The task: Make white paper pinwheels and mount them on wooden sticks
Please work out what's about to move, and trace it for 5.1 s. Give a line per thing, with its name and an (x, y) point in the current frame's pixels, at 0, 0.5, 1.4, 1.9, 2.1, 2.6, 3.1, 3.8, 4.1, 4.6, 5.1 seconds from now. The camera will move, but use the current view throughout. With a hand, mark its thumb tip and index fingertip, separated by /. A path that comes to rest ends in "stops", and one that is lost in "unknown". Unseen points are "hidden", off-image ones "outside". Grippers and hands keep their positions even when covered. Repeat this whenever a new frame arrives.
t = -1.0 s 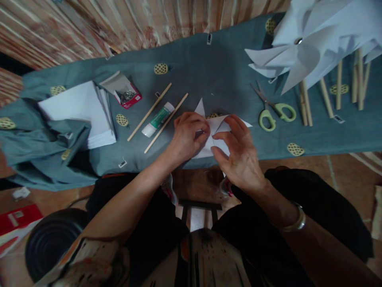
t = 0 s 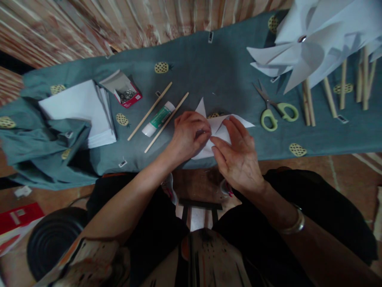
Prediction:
white paper pinwheel: (212, 134) (211, 135) (212, 134) (212, 134) (212, 134) (212, 134) (211, 133) (209, 132) (209, 131) (210, 128) (207, 118)
left hand: (208, 133)/(210, 136) (208, 137)/(209, 137) (205, 135)/(209, 137) (207, 133)/(209, 136) (208, 133)/(209, 136) (209, 133)/(209, 137) (205, 126)/(207, 121) (184, 141)/(183, 139) (181, 127)/(189, 133) (198, 128)/(206, 129) (210, 124)/(211, 117)
right hand: (215, 147)/(207, 142) (215, 147)/(209, 140) (214, 147)/(208, 141) (214, 148)/(208, 139) (216, 147)/(207, 139) (216, 148)/(206, 138) (207, 155)/(207, 141) (214, 141)/(205, 138) (213, 139)/(205, 139) (214, 136)/(204, 134) (215, 146)/(204, 123)

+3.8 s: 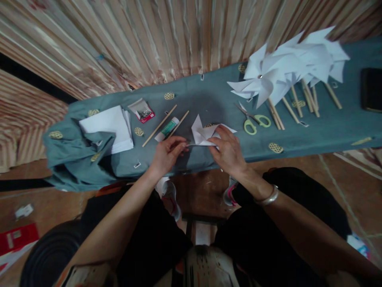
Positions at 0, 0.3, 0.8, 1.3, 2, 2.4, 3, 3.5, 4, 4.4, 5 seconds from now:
white paper pinwheel: (206, 137) (205, 136) (206, 134) (202, 123) (194, 100) (188, 100) (192, 106) (195, 111) (209, 117) (218, 119) (231, 128)
left hand: (187, 142)/(186, 142) (185, 132)/(191, 138) (197, 132)/(203, 134) (203, 123)/(205, 122) (204, 118)/(195, 97) (191, 104)/(186, 94) (195, 107)/(188, 97) (194, 111)/(187, 103) (209, 120)/(200, 112) (218, 122)/(208, 111) (230, 134)/(220, 119)
right hand: (210, 145)/(204, 143) (209, 143)/(204, 144) (210, 141)/(202, 140) (210, 144)/(201, 129) (208, 131)/(197, 105) (200, 131)/(192, 106) (202, 130)/(195, 112) (236, 110)/(231, 113) (248, 103)/(246, 103) (252, 98)/(250, 103) (232, 122)/(230, 120)

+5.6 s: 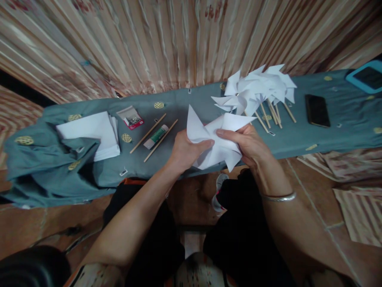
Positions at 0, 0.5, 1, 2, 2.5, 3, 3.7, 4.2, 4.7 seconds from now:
white paper pinwheel: (215, 138) (215, 138) (214, 138) (197, 120) (195, 121) (194, 120) (195, 122) (204, 132) (207, 130)
left hand: (216, 142)/(208, 131) (216, 143)/(208, 133) (215, 143)/(207, 134) (199, 122)/(190, 119) (197, 121)/(188, 119) (196, 120)/(188, 119) (196, 124)/(189, 123) (206, 133)/(199, 128) (208, 132)/(200, 128)
right hand: (213, 133)/(214, 129) (213, 133)/(215, 128) (212, 134)/(214, 129) (212, 129)/(213, 128) (201, 132)/(204, 130) (202, 132)/(205, 133) (208, 130)/(210, 131) (210, 128)/(215, 118) (208, 132)/(211, 119)

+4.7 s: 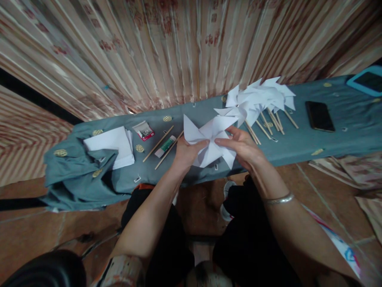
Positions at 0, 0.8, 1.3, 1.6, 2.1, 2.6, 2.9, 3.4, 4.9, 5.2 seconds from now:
left hand: (212, 141)/(205, 138) (209, 142)/(208, 141) (210, 144)/(208, 141) (214, 145)/(212, 141) (213, 143)/(210, 140) (214, 145)/(210, 139) (217, 144)/(211, 139) (213, 144)/(208, 140) (212, 144)/(205, 140) (212, 144)/(204, 141)

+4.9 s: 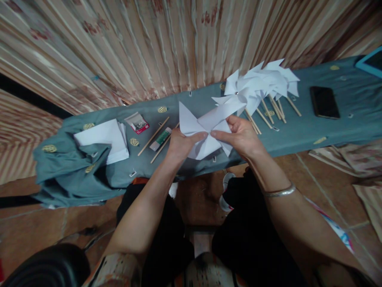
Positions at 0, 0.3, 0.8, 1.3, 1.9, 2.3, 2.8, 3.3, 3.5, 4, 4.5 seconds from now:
right hand: (209, 134)/(213, 124) (209, 134)/(213, 125) (214, 124)/(219, 122) (210, 130)/(212, 128) (210, 129)/(213, 128) (209, 132)/(213, 130) (210, 132)/(212, 130) (209, 131)/(212, 130) (209, 132)/(212, 130) (209, 132)/(211, 130) (212, 129)/(214, 127)

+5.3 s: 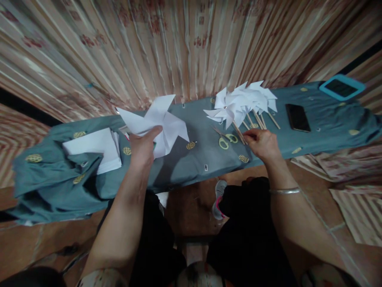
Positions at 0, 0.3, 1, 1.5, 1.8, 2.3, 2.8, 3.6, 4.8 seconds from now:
white paper pinwheel: (159, 127) (163, 129) (167, 131) (181, 133) (189, 134) (189, 135) stops
left hand: (163, 125)/(155, 123) (166, 128)/(158, 122) (170, 131)/(164, 127) (183, 134)/(178, 135) (190, 137)/(186, 138) (193, 137)/(189, 135) (193, 138)/(189, 136) stops
right hand: (243, 137)/(241, 135) (217, 140)/(212, 138) (196, 143)/(194, 145) (200, 139)/(200, 137) (197, 139)/(194, 138) (194, 140)/(194, 139) stops

